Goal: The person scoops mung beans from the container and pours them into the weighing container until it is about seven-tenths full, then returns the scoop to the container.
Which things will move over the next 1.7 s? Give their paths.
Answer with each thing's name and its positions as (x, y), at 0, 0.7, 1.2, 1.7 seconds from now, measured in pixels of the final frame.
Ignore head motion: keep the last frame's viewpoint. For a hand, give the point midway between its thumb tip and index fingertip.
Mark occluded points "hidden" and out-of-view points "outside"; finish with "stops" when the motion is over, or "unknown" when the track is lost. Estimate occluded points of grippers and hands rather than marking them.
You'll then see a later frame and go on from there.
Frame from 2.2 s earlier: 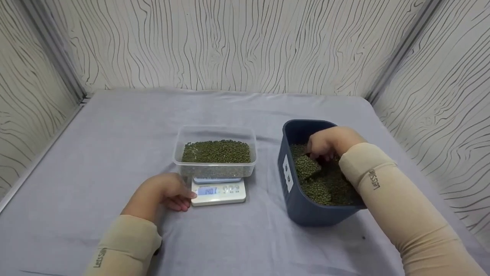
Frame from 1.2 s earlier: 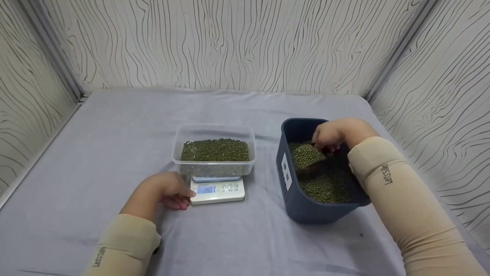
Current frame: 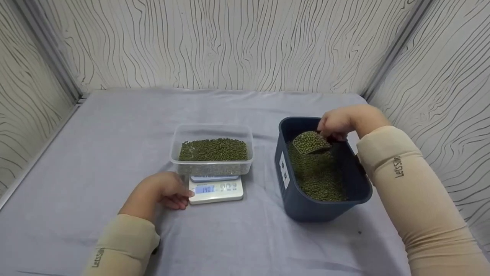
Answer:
black plastic scoop: (315, 143) (319, 138) (321, 136) (317, 131)

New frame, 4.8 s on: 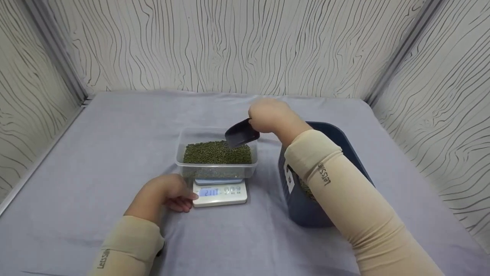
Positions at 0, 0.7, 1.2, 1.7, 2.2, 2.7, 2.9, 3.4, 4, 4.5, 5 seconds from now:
black plastic scoop: (243, 133) (272, 130) (305, 130) (317, 137) (319, 143) (314, 155) (311, 158) (311, 167) (312, 172) (313, 170) (315, 166)
right hand: (260, 130) (290, 129) (325, 129) (337, 130) (327, 137) (323, 154) (321, 158) (321, 163) (322, 164) (328, 165) (331, 158)

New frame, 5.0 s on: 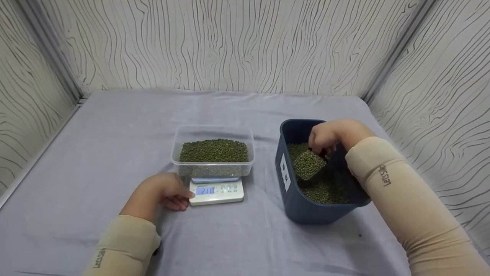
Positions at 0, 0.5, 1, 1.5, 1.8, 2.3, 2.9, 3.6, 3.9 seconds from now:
black plastic scoop: (311, 163) (314, 162) (320, 156) (322, 148) (322, 143) (320, 143) (321, 139) stops
right hand: (326, 155) (329, 151) (339, 146) (344, 141) stops

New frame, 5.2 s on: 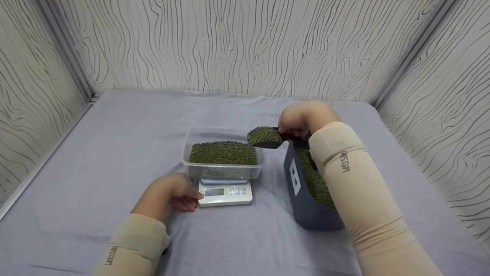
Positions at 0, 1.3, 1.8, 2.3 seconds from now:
black plastic scoop: (268, 137) (256, 130) (256, 134) (259, 138)
right hand: (289, 139) (273, 128) (272, 132) (278, 136)

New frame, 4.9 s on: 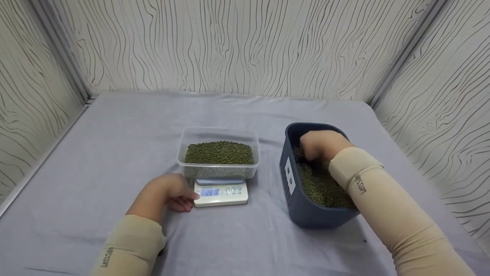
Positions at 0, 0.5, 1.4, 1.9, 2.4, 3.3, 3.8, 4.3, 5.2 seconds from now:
black plastic scoop: (308, 163) (310, 174) (313, 173) (315, 167) (316, 160) (319, 150) (325, 144) (327, 141) (330, 139)
right hand: (318, 160) (319, 170) (326, 170) (330, 163) (333, 154) (338, 144) (346, 143) (350, 144) (352, 144)

